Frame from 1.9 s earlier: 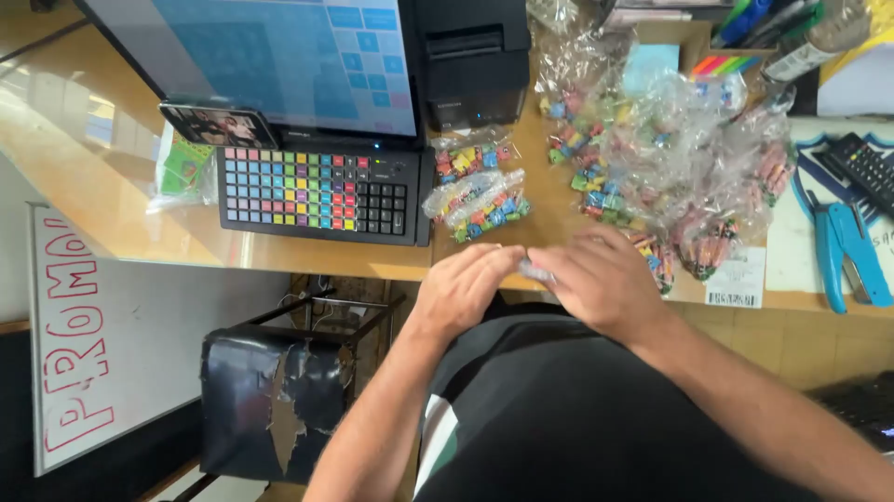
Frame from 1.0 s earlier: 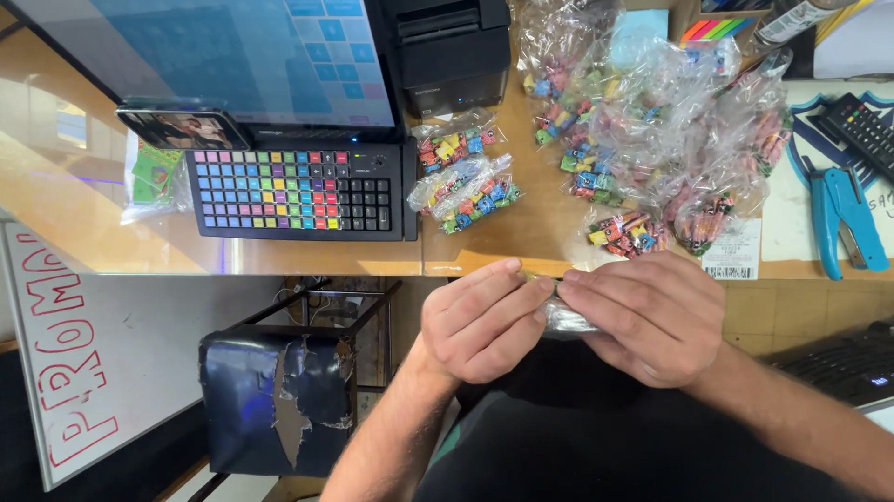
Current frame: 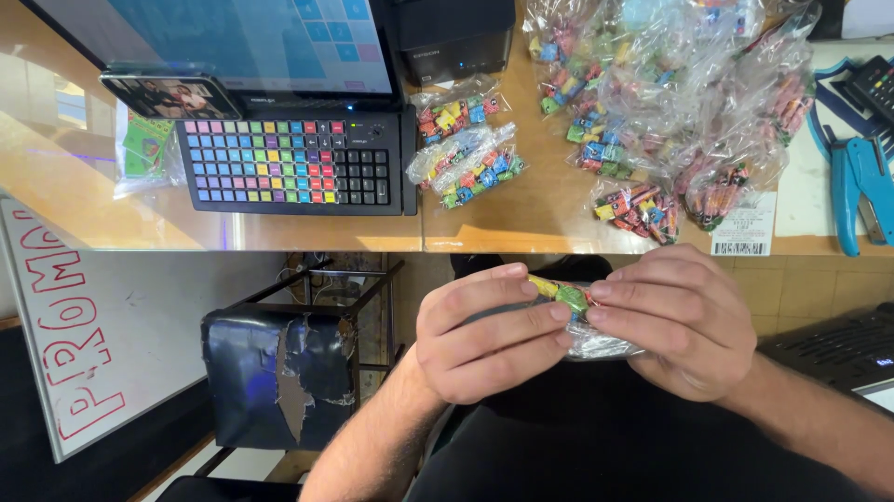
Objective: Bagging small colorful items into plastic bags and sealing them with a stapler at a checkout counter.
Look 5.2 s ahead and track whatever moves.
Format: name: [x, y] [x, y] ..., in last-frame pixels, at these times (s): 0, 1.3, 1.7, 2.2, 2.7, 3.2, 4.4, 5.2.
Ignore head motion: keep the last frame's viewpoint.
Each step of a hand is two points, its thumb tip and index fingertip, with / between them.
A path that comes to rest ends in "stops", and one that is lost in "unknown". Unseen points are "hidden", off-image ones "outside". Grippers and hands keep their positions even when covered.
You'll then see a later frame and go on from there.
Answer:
clear bag of multicolored square candies: [580, 315] [577, 350] [581, 358] [584, 380] [588, 393] [583, 398] [578, 413] [560, 411]
left hand: [555, 332]/[568, 337] [557, 392]/[563, 392] [572, 383]/[578, 379] [575, 396]/[584, 391] [578, 401]/[588, 399] [564, 403]/[577, 395] [562, 408]/[576, 402] [538, 414]/[541, 404]
right hand: [624, 349]/[597, 310] [629, 372]/[600, 349] [623, 400]/[603, 353] [640, 426]/[605, 375] [651, 442]/[609, 385] [635, 434]/[593, 375] [639, 434]/[590, 383] [574, 407]/[556, 385]

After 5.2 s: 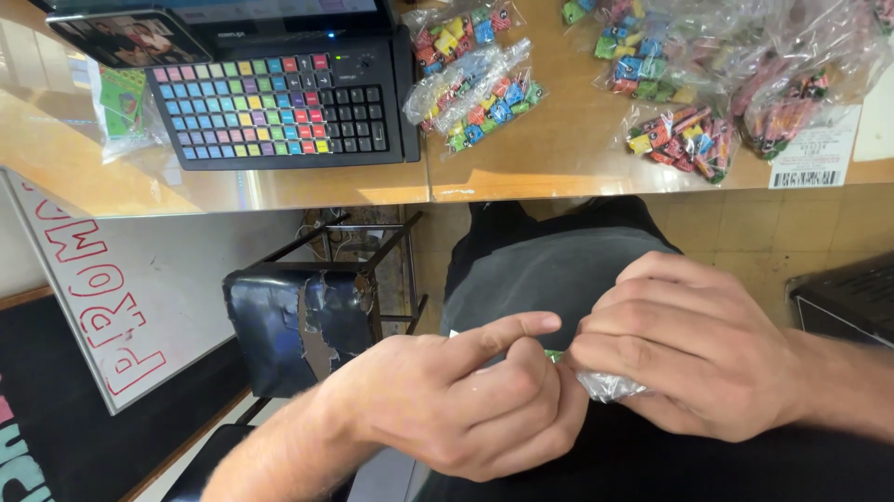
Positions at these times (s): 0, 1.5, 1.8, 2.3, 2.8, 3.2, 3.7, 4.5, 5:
clear bag of multicolored square candies: [587, 374] [568, 300] [543, 96] [476, 12] stops
clear bag of pink and mixed candies: [679, 139] [679, 139] [679, 139] [679, 139] [676, 135] [610, 143] [610, 130] [592, 146] [589, 157]
left hand: [559, 392]/[563, 377] [548, 287]/[543, 275] [485, 71]/[488, 65] [643, 156]/[624, 125] [641, 136]/[634, 130] [621, 152]/[625, 128] [567, 145]/[583, 93] [570, 116]/[574, 88] [552, 165]/[572, 133]
right hand: [604, 381]/[582, 353] [572, 284]/[560, 281] [642, 164]/[657, 81] [844, 166]/[830, 165] [705, 157]/[752, 107] [638, 155]/[648, 122] [660, 133]/[673, 75] [645, 126]/[645, 84] [662, 112]/[622, 98]

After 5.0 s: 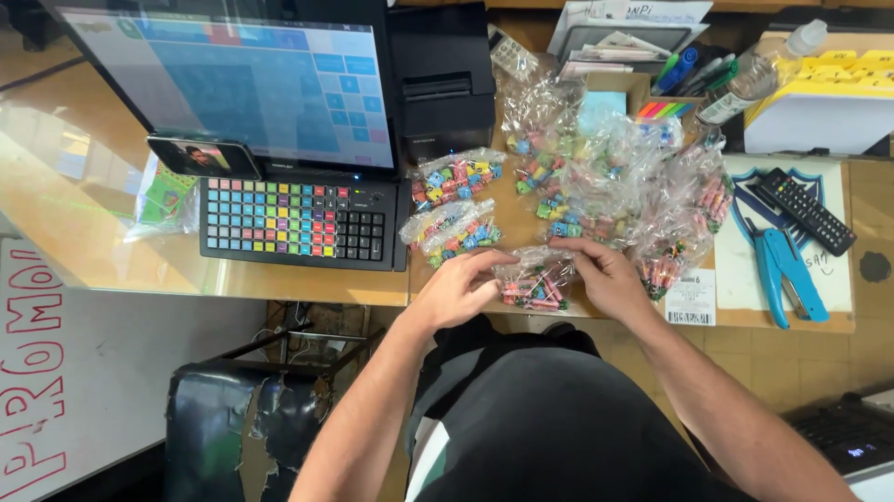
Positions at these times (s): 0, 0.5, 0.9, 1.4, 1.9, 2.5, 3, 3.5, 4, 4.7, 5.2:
blue plier stapler: [784, 272] [784, 272] [784, 272] [784, 272] [784, 272] [784, 272] [776, 265] [654, 322] [576, 283] [644, 405] [594, 289]
left hand: [505, 280]/[520, 261] [518, 262]/[514, 246] [500, 263]/[512, 255] [508, 264]/[511, 249] [517, 275]/[519, 239] [522, 267]/[524, 257] [529, 265]/[520, 245] [524, 264]/[520, 260] [521, 282]/[523, 277] [510, 262]/[512, 264] [515, 275]/[516, 270]
right hand: [581, 255]/[554, 242] [570, 257]/[566, 242] [561, 262]/[553, 247] [562, 259]/[548, 252] [551, 265]/[547, 236] [559, 266]/[554, 248] [743, 276]/[809, 256] [650, 346]/[651, 300] [563, 309]/[563, 270] [602, 399]/[605, 416] [574, 303]/[590, 264]

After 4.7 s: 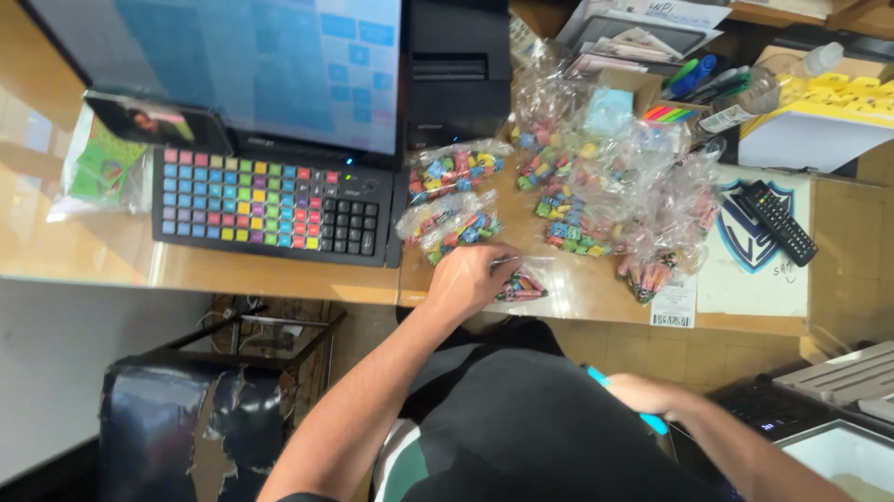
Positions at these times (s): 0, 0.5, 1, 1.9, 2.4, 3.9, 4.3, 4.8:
clear bag of pink and mixed candies: [521, 282] [526, 291] [530, 297] [523, 287] [517, 285] [517, 305] [515, 309] [511, 297]
blue plier stapler: [626, 399] [593, 291] [566, 291] [593, 326] [592, 385] [551, 301] [545, 308] [591, 406]
left hand: [516, 261]/[515, 262] [521, 275]/[520, 269] [516, 285]/[520, 285] [515, 275]/[520, 267] [516, 266]/[513, 257] [509, 291]/[513, 280] [508, 292]/[515, 284] [513, 289]/[508, 265]
right hand: [591, 395]/[591, 411] [582, 306]/[598, 266] [567, 311]/[566, 269] [577, 344]/[583, 308] [573, 385]/[575, 391] [559, 324]/[554, 282] [555, 324]/[556, 283] [576, 405]/[579, 404]

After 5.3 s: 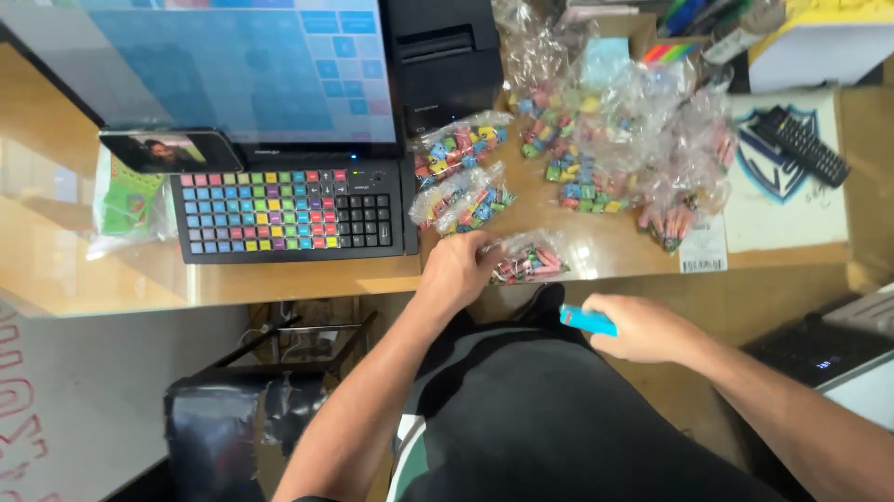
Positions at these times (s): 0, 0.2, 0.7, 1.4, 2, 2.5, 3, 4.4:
clear bag of pink and mixed candies: [528, 259] [524, 263] [523, 266] [518, 260] [511, 220] stops
clear bag of pink and dark green candies: [669, 218] [669, 218] [669, 218] [669, 218] [669, 218] [669, 218] [671, 217] [595, 250]
blue plier stapler: [601, 323] [568, 250] [546, 249] [560, 253] [723, 280] [852, 215] [759, 342] [817, 213]
left hand: [502, 254]/[497, 246] [502, 255]/[505, 253] [500, 256]/[505, 250] [498, 250]/[499, 240] [495, 212]/[489, 206] [665, 242]/[642, 227] [691, 215]/[688, 193] [618, 254]/[599, 212]
right hand: [594, 342]/[588, 320] [568, 259]/[558, 217] [555, 269]/[543, 230] [559, 274]/[567, 230] [699, 286]/[704, 278] [811, 219]/[838, 204] [738, 339]/[706, 325] [758, 215]/[783, 188]

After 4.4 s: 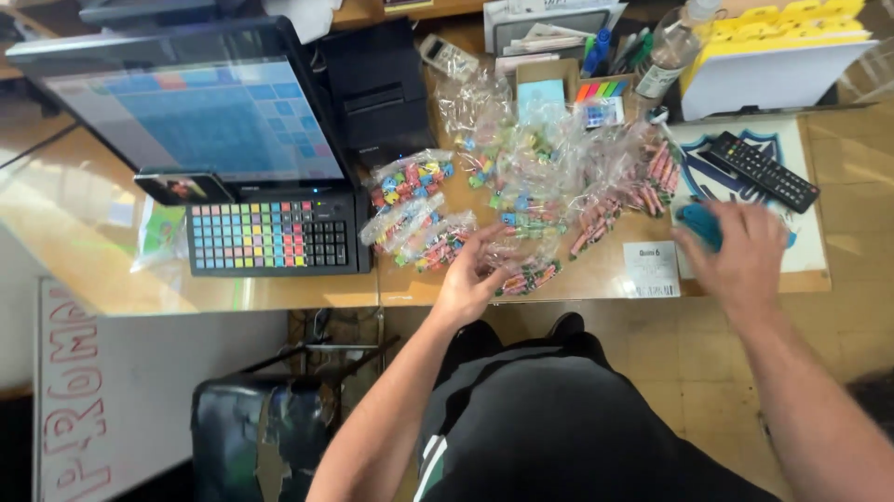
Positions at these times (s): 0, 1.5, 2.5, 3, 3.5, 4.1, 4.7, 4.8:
clear bag of pink and dark green candies: [527, 265] [509, 267] [512, 267] [510, 272] [506, 272] [509, 269] [515, 275] [511, 280]
left hand: [513, 265]/[504, 227] [478, 260]/[479, 249] [482, 273]/[475, 233] [479, 262]/[475, 254] [468, 266]/[475, 250] [470, 277]/[474, 269] [497, 263]/[490, 260] [492, 263]/[487, 262]
right hand: [675, 232]/[705, 206] [534, 261]/[524, 238] [529, 246]/[524, 235] [534, 261]/[516, 237] [527, 255]/[522, 239] [525, 255]/[520, 240] [563, 258]/[570, 252] [652, 243]/[653, 253]

